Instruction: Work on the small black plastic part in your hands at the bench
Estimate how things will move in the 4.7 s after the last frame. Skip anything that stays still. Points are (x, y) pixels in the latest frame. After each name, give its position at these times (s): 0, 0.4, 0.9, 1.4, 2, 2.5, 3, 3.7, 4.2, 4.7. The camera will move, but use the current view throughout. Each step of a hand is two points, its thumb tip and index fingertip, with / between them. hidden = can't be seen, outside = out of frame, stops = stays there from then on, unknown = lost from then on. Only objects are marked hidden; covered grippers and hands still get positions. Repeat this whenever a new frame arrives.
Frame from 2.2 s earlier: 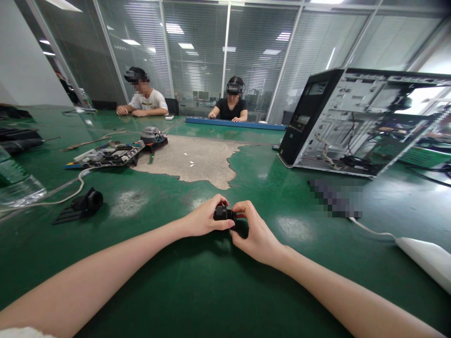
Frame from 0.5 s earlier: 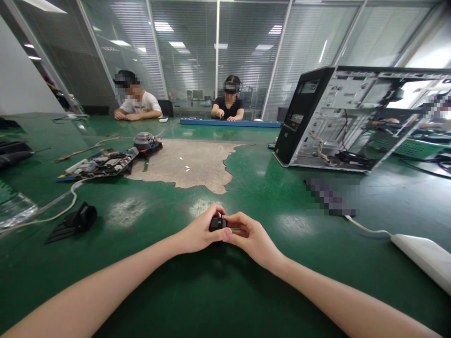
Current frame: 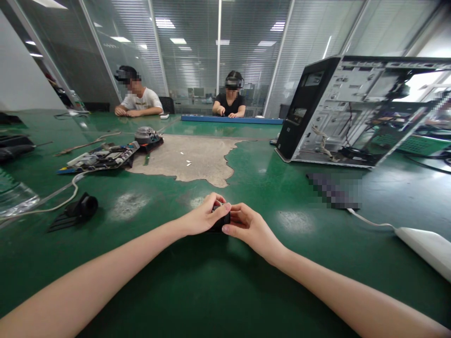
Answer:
left hand: (229, 205)/(226, 204) (232, 223)/(229, 202) (231, 229)/(235, 204) (232, 232)/(236, 204) (232, 230)/(237, 196) (232, 230)/(238, 195) (233, 233)/(238, 203) (233, 233)/(238, 201) (232, 233)/(232, 207) (232, 234)/(232, 209)
right hand: (222, 229)/(225, 212) (226, 223)/(227, 209) (230, 216)/(229, 210) (230, 218)/(231, 212) (230, 220)/(231, 211) (229, 218)/(232, 211) stops

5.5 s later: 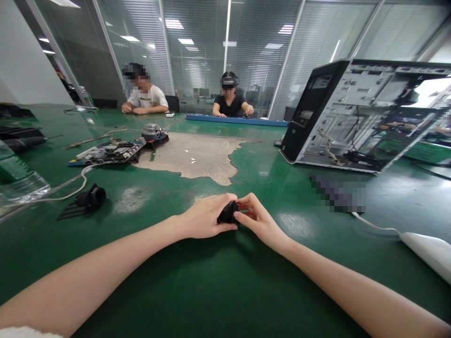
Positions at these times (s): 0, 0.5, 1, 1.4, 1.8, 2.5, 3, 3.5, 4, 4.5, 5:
right hand: (235, 213)/(239, 209) (235, 211)/(237, 206) (236, 210)/(238, 207) (235, 212)/(239, 208) (234, 211)/(234, 205) (234, 219)/(237, 208) (234, 216)/(237, 207) (235, 216)/(239, 209) (232, 223)/(237, 209) (233, 216)/(236, 206) (234, 212)/(235, 205)

